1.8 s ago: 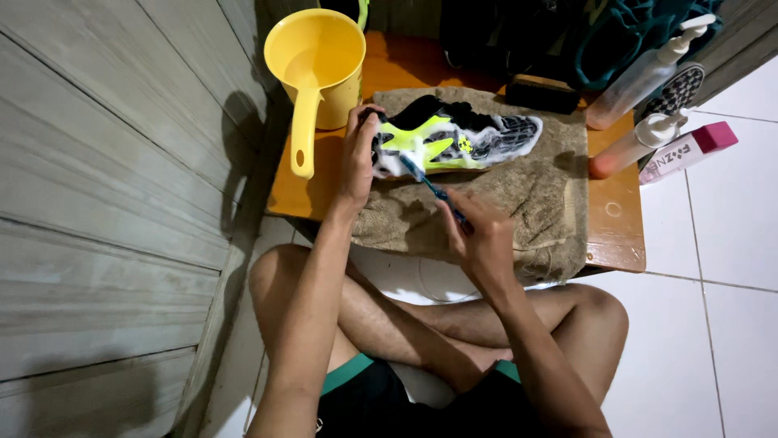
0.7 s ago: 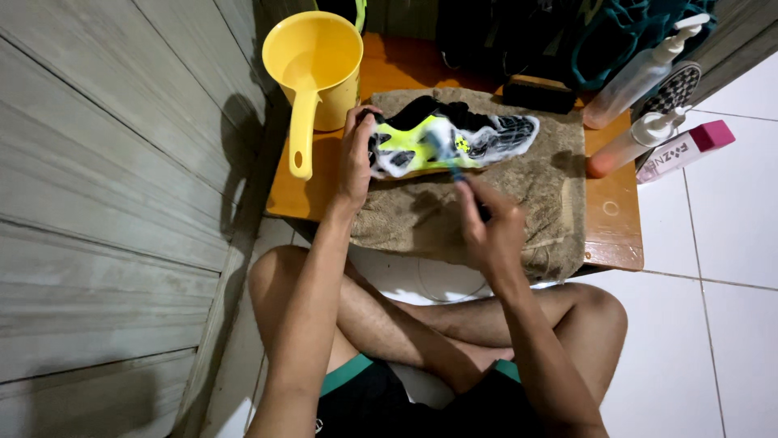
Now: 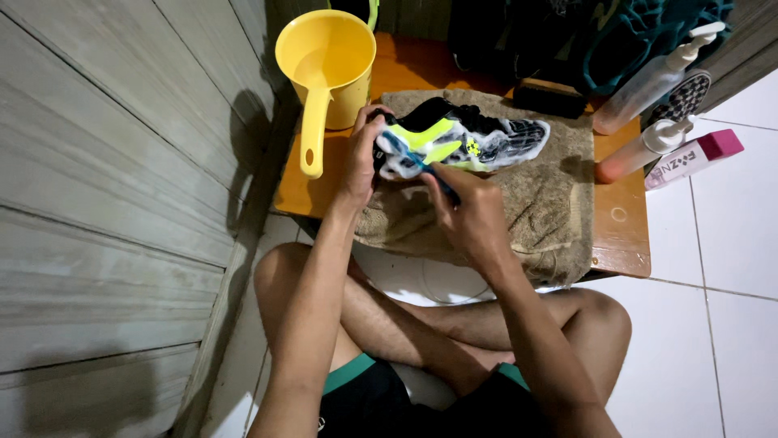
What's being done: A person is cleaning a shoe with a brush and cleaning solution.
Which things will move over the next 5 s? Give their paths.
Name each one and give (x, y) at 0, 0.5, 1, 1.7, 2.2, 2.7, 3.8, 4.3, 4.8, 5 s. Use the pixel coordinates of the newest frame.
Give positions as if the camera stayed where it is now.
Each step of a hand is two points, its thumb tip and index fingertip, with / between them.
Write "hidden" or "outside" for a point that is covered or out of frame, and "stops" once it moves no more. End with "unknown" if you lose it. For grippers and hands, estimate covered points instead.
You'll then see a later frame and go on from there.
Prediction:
blue toothbrush: (422, 167) (452, 180) (469, 181) (452, 185) (464, 178) (474, 181) (518, 196) (548, 184) (559, 183) (560, 180)
left hand: (385, 117)/(394, 113) (386, 116)/(394, 111) (387, 115)/(395, 109) (387, 116)/(397, 111) (386, 115)/(394, 110) (389, 116)/(397, 110) (404, 124)/(399, 118) (402, 123)/(403, 119) (397, 126)/(401, 120) (394, 129)/(396, 122)
right hand: (422, 183)/(425, 171) (454, 195)/(456, 183) (472, 197)/(474, 184) (464, 201)/(458, 194) (460, 197)/(458, 188) (477, 193)/(477, 183) (520, 205)/(523, 197) (553, 191)/(551, 186) (556, 192)/(555, 188) (550, 190)/(542, 188)

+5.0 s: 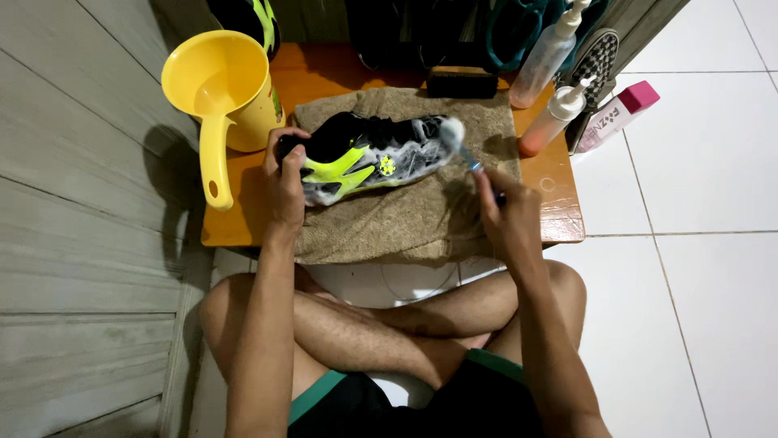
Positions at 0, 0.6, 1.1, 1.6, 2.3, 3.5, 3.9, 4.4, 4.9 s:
blue toothbrush: (475, 165) (462, 142) (457, 145) (449, 145) (459, 153) (456, 174) (451, 178) (431, 189) (454, 173)
right hand: (467, 177)/(463, 176) (467, 144)/(462, 146) (460, 152)/(458, 156) (449, 156)/(446, 156) (460, 156)/(458, 162) (462, 178)/(461, 177) (441, 195)/(441, 192) (437, 197)/(436, 194) (456, 180)/(455, 174)

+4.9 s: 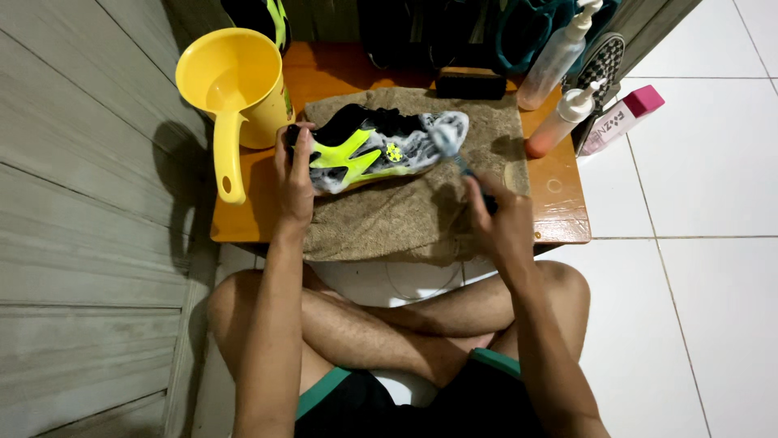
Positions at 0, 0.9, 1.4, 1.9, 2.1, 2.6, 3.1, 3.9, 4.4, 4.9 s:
blue toothbrush: (466, 170) (464, 175) (470, 161) (474, 154) (471, 159) (474, 146) (479, 151) (465, 175) (461, 173) (458, 164)
right hand: (468, 178)/(466, 171) (468, 182)/(466, 179) (469, 170)/(468, 165) (467, 167)/(463, 170) (458, 168)/(459, 173) (459, 158)/(457, 160) (466, 166)/(465, 163) (467, 179)/(466, 182) (460, 179)/(461, 174) (453, 174)/(452, 174)

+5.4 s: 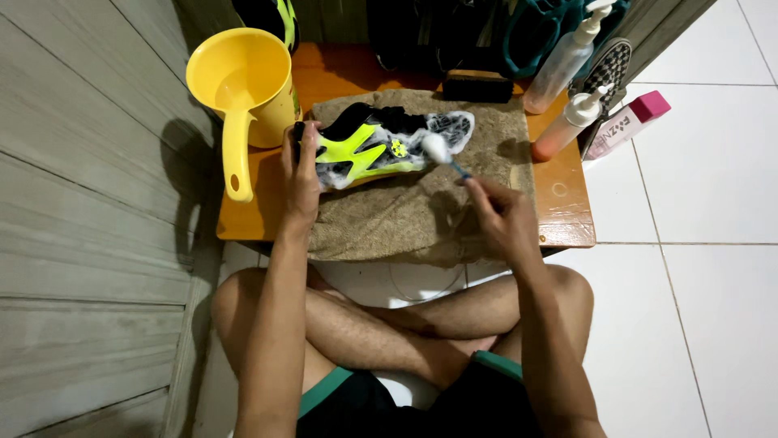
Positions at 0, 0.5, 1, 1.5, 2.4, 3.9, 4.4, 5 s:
blue toothbrush: (464, 175) (474, 170) (471, 152) (480, 157) (447, 184) (376, 187) (357, 188) (382, 177)
right hand: (468, 188)/(457, 191) (470, 178)/(471, 174) (472, 157)/(471, 155) (482, 160)/(482, 159) (445, 195)/(445, 193) (379, 197)/(382, 189) (360, 196)/(362, 188) (380, 199)/(382, 186)

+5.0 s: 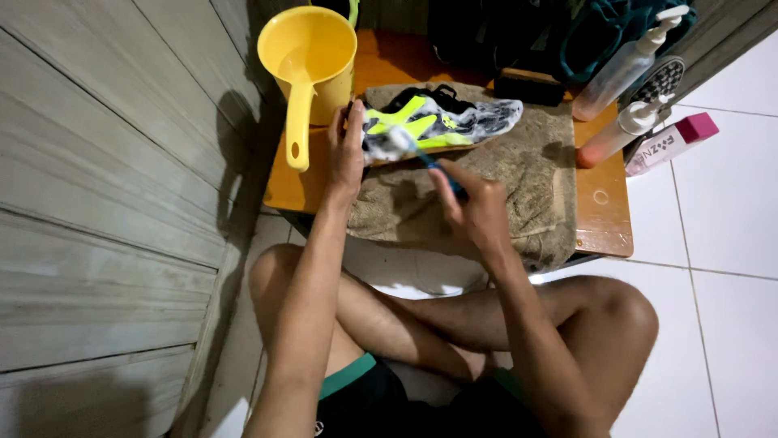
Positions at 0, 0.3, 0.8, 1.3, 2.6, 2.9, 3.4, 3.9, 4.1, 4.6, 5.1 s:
blue toothbrush: (430, 163) (433, 164) (471, 160) (461, 163) (466, 166) (481, 161) (514, 157) (516, 156) (506, 162) (521, 151) (515, 154)
right hand: (426, 184)/(428, 172) (430, 182)/(431, 176) (467, 172)/(466, 161) (452, 183)/(451, 170) (452, 186)/(455, 171) (471, 176)/(469, 168) (503, 168)/(499, 172) (504, 166)/(504, 166) (511, 166)/(508, 166) (520, 158)/(516, 158) (504, 167)/(504, 164)

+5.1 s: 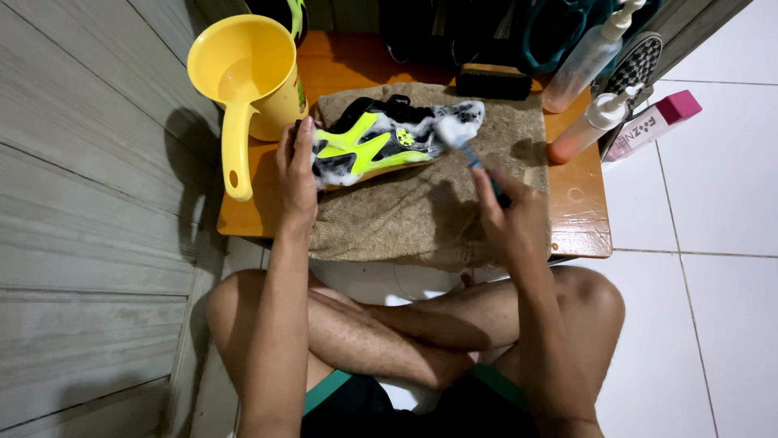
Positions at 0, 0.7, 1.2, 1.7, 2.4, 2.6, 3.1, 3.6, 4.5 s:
blue toothbrush: (475, 163) (474, 164) (478, 161) (456, 173) (474, 159) (458, 169) (452, 173) (467, 162) (462, 171)
right hand: (463, 178)/(466, 173) (475, 170)/(471, 172) (464, 174)/(463, 177) (453, 183)/(451, 176) (466, 172)/(464, 167) (451, 185)/(452, 174) (456, 178)/(458, 174) (468, 172)/(466, 167) (466, 177)/(461, 174)

